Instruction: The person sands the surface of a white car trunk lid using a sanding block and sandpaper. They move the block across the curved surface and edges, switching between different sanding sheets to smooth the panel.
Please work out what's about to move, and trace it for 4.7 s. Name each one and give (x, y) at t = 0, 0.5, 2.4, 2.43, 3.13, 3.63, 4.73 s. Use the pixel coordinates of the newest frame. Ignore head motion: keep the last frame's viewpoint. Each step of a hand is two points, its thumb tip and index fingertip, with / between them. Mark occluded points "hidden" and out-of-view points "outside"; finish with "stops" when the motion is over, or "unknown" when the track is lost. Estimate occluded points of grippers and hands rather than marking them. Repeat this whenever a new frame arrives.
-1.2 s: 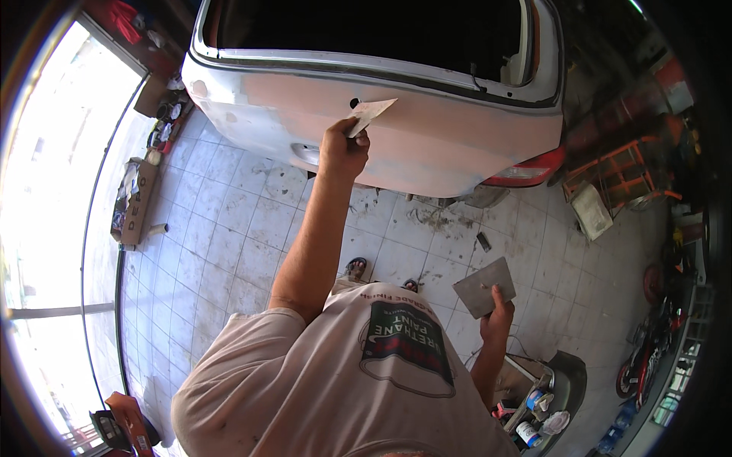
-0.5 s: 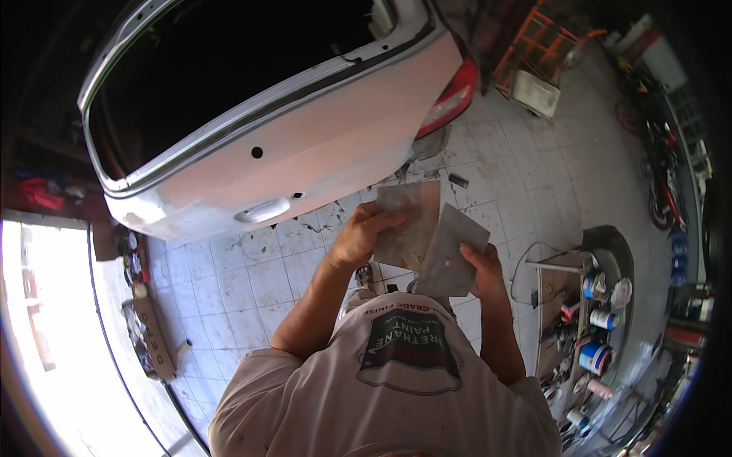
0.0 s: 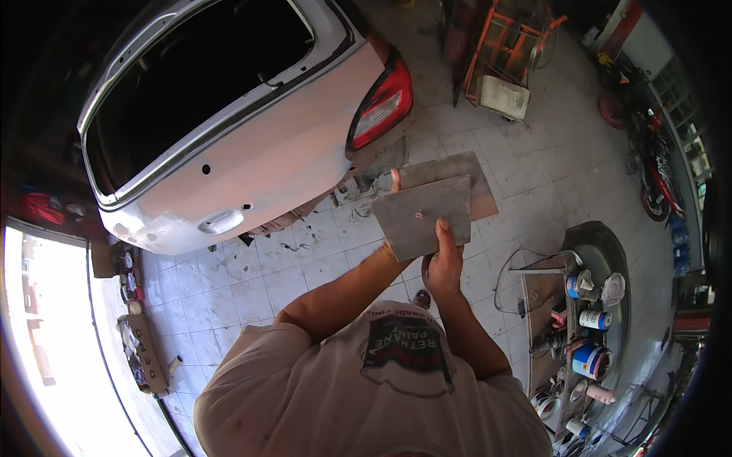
metal spreader with pink filler stain: (452, 177) (578, 148) (244, 185) (239, 188) (255, 165) (333, 113) (476, 62)
grey metal spreader plate: (424, 217) (561, 171) (451, 67) (453, 67) (441, 63) (424, 46) (472, 52)
left hand: (399, 176)/(439, 170) (550, 241)/(550, 217) (237, 184)/(234, 188) (229, 188)/(226, 193) (245, 159)/(236, 166) (323, 106)/(308, 116) (486, 67)/(486, 63)
right hand: (427, 239)/(433, 219) (573, 179)/(557, 167) (460, 65)/(450, 63) (461, 65)/(452, 64) (450, 58)/(439, 57) (428, 36)/(421, 39) (479, 43)/(463, 69)

